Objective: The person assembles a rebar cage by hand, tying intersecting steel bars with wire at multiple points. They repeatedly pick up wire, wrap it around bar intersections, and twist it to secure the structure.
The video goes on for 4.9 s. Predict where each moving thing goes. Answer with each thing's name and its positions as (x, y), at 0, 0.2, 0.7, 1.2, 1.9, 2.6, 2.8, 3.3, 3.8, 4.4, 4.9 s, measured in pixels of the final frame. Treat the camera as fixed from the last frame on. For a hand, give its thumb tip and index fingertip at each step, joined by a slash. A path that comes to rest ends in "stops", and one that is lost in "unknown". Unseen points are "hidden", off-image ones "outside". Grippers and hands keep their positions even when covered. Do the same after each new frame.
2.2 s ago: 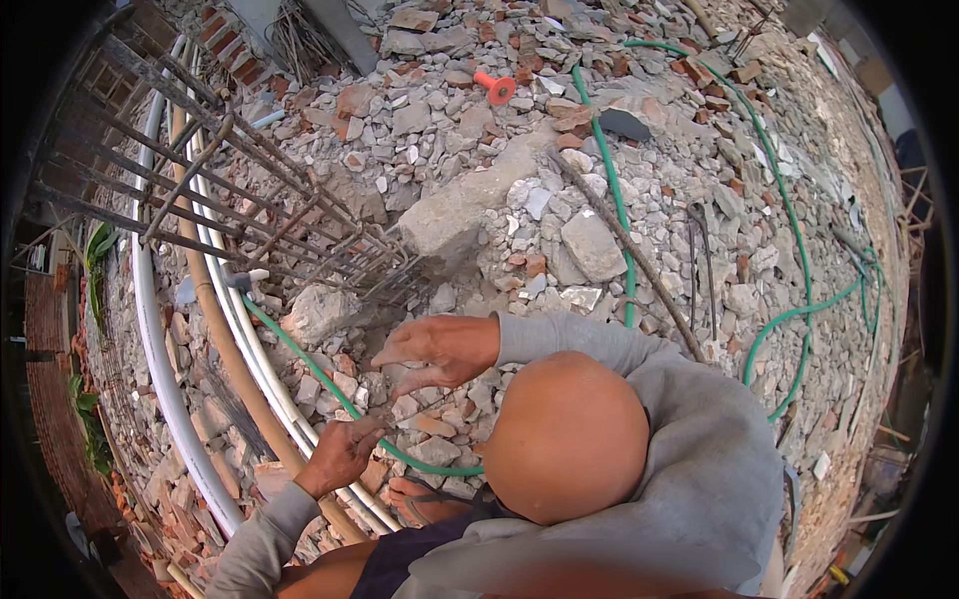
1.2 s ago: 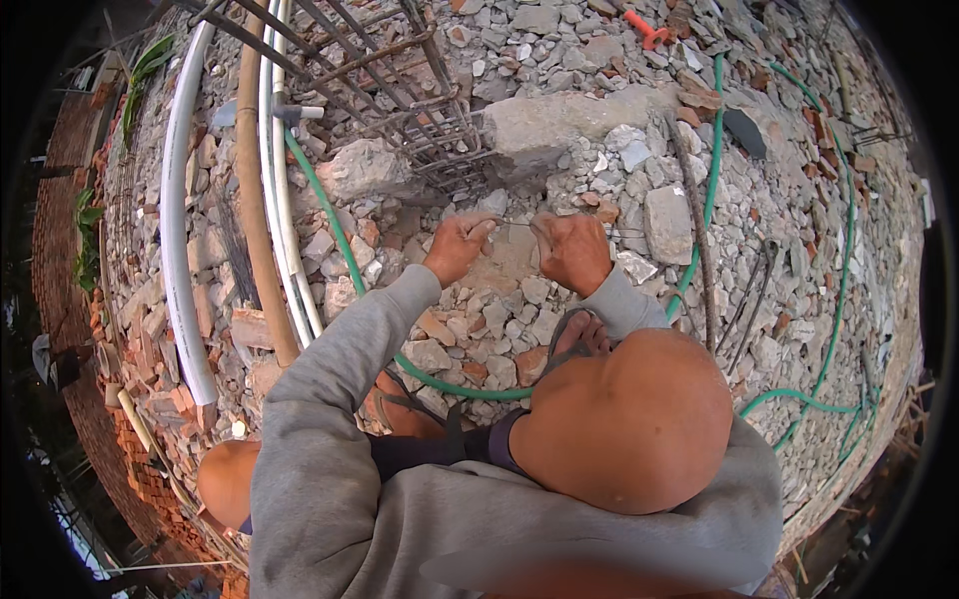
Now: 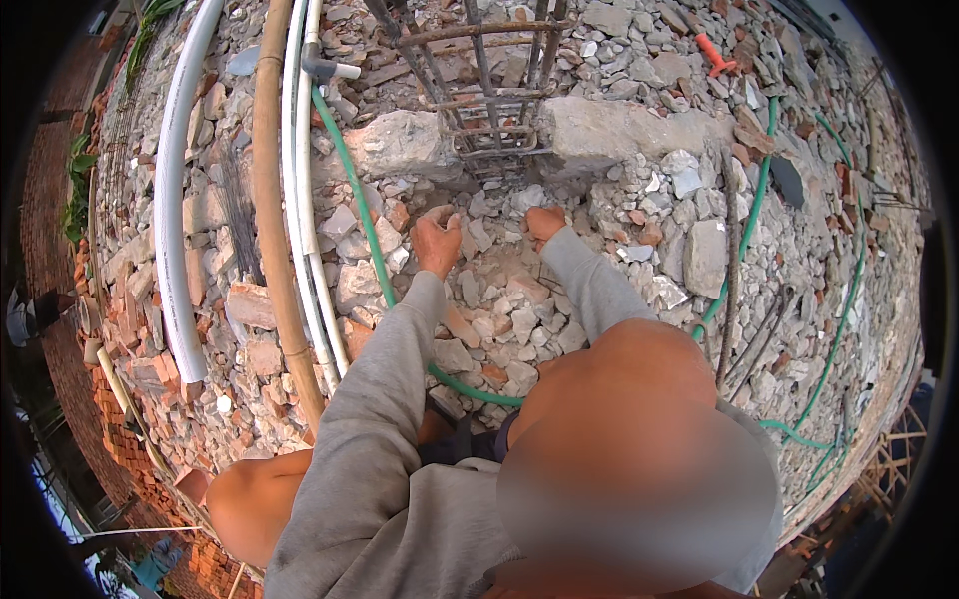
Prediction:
thin tie wire strand: (491, 214) (493, 217) (509, 236) (524, 244) (505, 227) (506, 224) (504, 233) (489, 204) (484, 213) stops
left hand: (457, 217)/(450, 210) (467, 232)/(461, 214) (487, 234)/(493, 233) (499, 250)/(501, 242) (487, 214)/(485, 212) (476, 241)/(475, 234) (484, 233)/(480, 226) (465, 215)/(458, 210) (479, 231)/(479, 225) (482, 239)/(482, 233) (480, 242)/(481, 236)
right hand: (526, 213)/(525, 221) (520, 205)/(518, 212) (541, 242)/(529, 240) (554, 245)/(544, 243) (520, 246)/(518, 239) (524, 229)/(518, 226) (518, 246)/(513, 246) (524, 203)/(525, 197) (500, 197)/(503, 186) (495, 185)/(496, 177) (494, 183)/(494, 179)

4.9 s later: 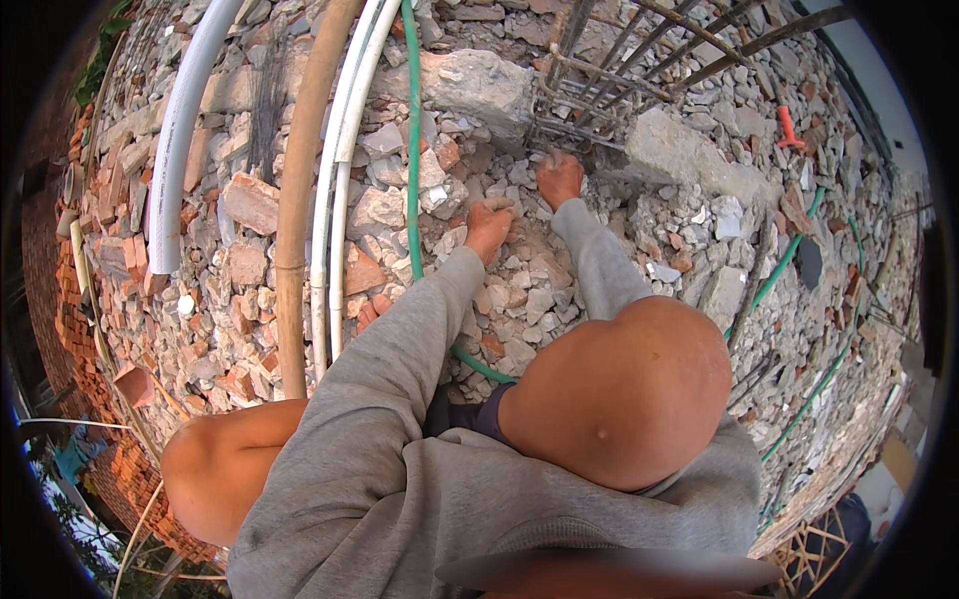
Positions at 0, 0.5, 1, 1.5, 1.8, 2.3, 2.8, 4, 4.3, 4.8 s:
thin tie wire strand: (524, 187) (522, 187) (525, 189) (530, 180) (543, 165) (534, 152) (521, 162) (517, 175) (518, 178) (513, 140)
left hand: (513, 209)/(514, 204) (515, 210)/(514, 205) (515, 211)/(514, 205) (505, 196)/(506, 190) (511, 163)/(510, 166) (513, 145)/(510, 150) (514, 153)/(515, 151) (527, 151)/(523, 150) (525, 156)/(518, 161) (519, 154)/(505, 148)
right hand: (545, 157)/(546, 153) (540, 154)/(545, 146) (546, 162)/(549, 162) (574, 159)/(571, 147) (583, 168)/(569, 148) (575, 176)/(560, 157) (536, 189)/(534, 186) (516, 203)/(511, 203) (507, 215)/(501, 209) (672, 299)/(692, 283)

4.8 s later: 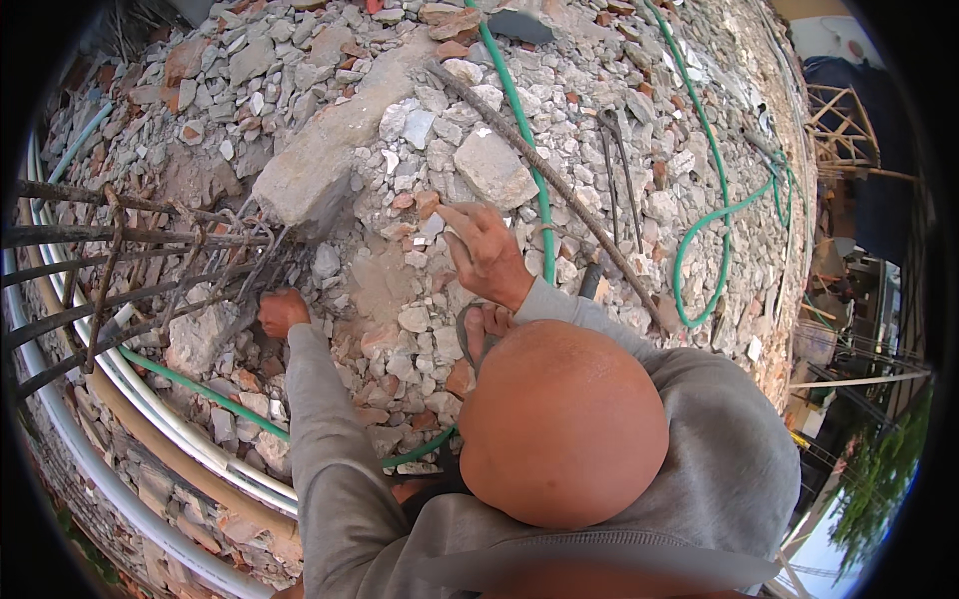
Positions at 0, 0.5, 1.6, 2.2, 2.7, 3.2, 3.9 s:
long-handled steel pincers: (619, 177) (631, 148) (333, 315) (323, 304) (332, 322) (325, 311) (357, 287)
thin tie wire strand: (270, 292) (292, 303) (288, 319) (287, 318) (286, 317) (292, 317) (304, 302)
left hand: (284, 293)/(274, 302) (297, 304)/(301, 304) (299, 323)/(295, 316) (173, 351)/(160, 356) (290, 315)/(300, 321) (303, 320)/(306, 333) (316, 285)/(312, 290)
right hand: (455, 242)/(445, 215) (638, 185)/(642, 179) (344, 311)/(348, 315) (347, 328)/(350, 319) (339, 323)/(347, 336) (354, 326)/(365, 331) (373, 303)/(377, 288)

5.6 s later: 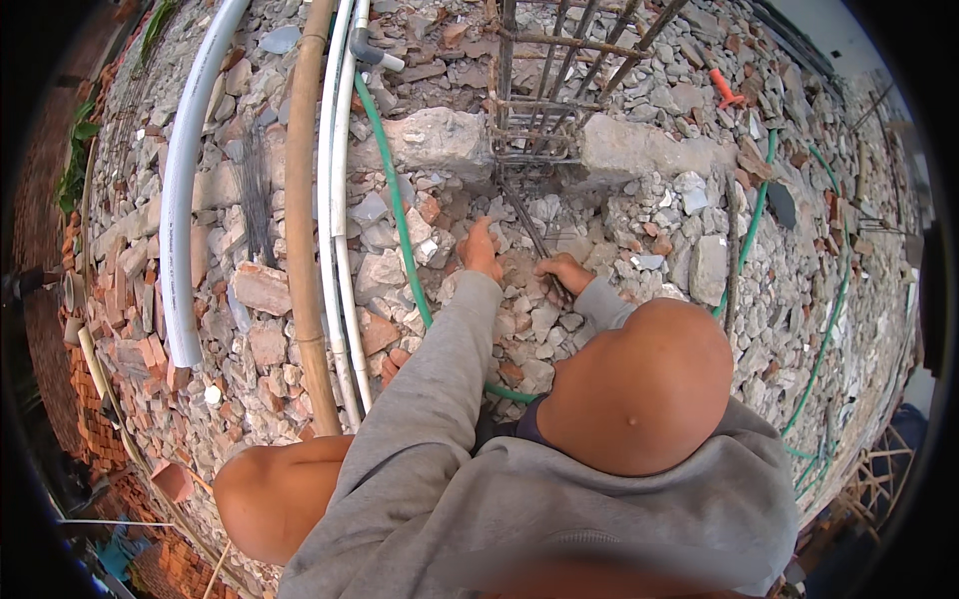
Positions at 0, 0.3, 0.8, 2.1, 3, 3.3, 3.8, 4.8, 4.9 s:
long-handled steel pincers: (529, 228) (536, 218) (530, 227) (516, 219) (523, 218) (529, 223) (625, 262) (757, 348) (757, 348)
thin tie wire strand: (490, 210) (487, 212) (483, 216) (484, 229) (499, 209) (489, 208) (602, 227) hidden hidden
left hand: (486, 215)/(486, 223) (489, 217)/(488, 222) (483, 221)/(480, 226) (487, 231)/(485, 237) (499, 209)/(507, 220) (483, 208)/(493, 216) (611, 230)/(621, 228) (603, 329)/(615, 336) (609, 330)/(622, 340)
right hand: (545, 267)/(554, 268) (544, 251)/(556, 263) (538, 266)/(544, 276) (528, 261)/(537, 254) (530, 255)/(533, 266) (546, 242)/(529, 253) (657, 293)/(635, 291) (700, 382)/(719, 370) (687, 380)/(705, 367)

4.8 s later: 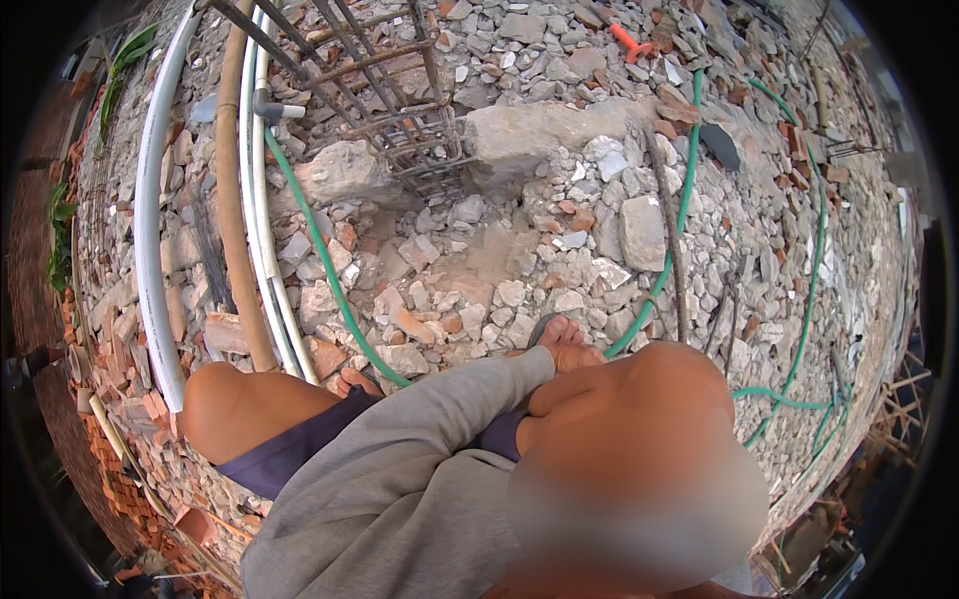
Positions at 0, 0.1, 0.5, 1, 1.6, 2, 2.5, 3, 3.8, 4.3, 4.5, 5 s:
thin tie wire strand: hidden hidden hidden (543, 191) (534, 168) (537, 204) (530, 218) (537, 158) (466, 130) (464, 129) (463, 139) (455, 162)
left hand: (559, 321)/(574, 326) (563, 321)/(581, 329) (573, 315)/(608, 334) (582, 185)/(574, 173) (494, 196)/(512, 190) (508, 222)/(516, 215) (510, 235)/(518, 221) (475, 208)/(468, 190) (459, 200)/(446, 198) (447, 200)/(435, 195) (444, 198)/(429, 194) (461, 190)/(451, 182)
right hand: (664, 360)/(684, 343) (647, 360)/(665, 342) (627, 348)/(639, 332) (567, 269)/(572, 261) (584, 167)/(597, 168) (572, 224)/(564, 208) (543, 230)/(548, 226) (561, 181)/(556, 167) (497, 149)/(482, 126) (494, 149)/(482, 126) (497, 156)/(479, 129) (483, 151)/(482, 148)

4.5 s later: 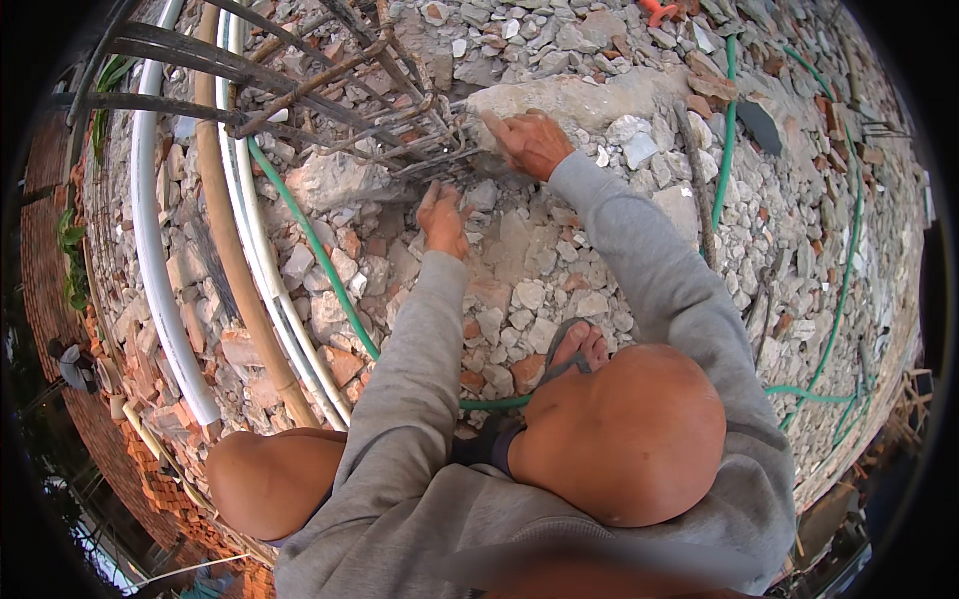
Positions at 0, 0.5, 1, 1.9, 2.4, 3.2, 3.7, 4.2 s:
thin tie wire strand: (466, 126) (461, 149) (472, 161) (482, 170) (478, 169) (479, 184) (487, 185) (471, 167)
left hand: (452, 189)/(437, 182) (470, 180)/(460, 169) (467, 164)/(481, 163) (469, 172)/(470, 160) (464, 177)/(459, 166) (479, 161)/(475, 164) (478, 156)/(471, 162) (467, 170)/(456, 169)
right hand: (507, 142)/(483, 113) (490, 137)/(489, 133) (498, 187)/(493, 173) (501, 201)/(496, 171) (524, 197)/(505, 165) (486, 223)/(488, 221) (497, 219)/(495, 214) (486, 211)/(483, 193)

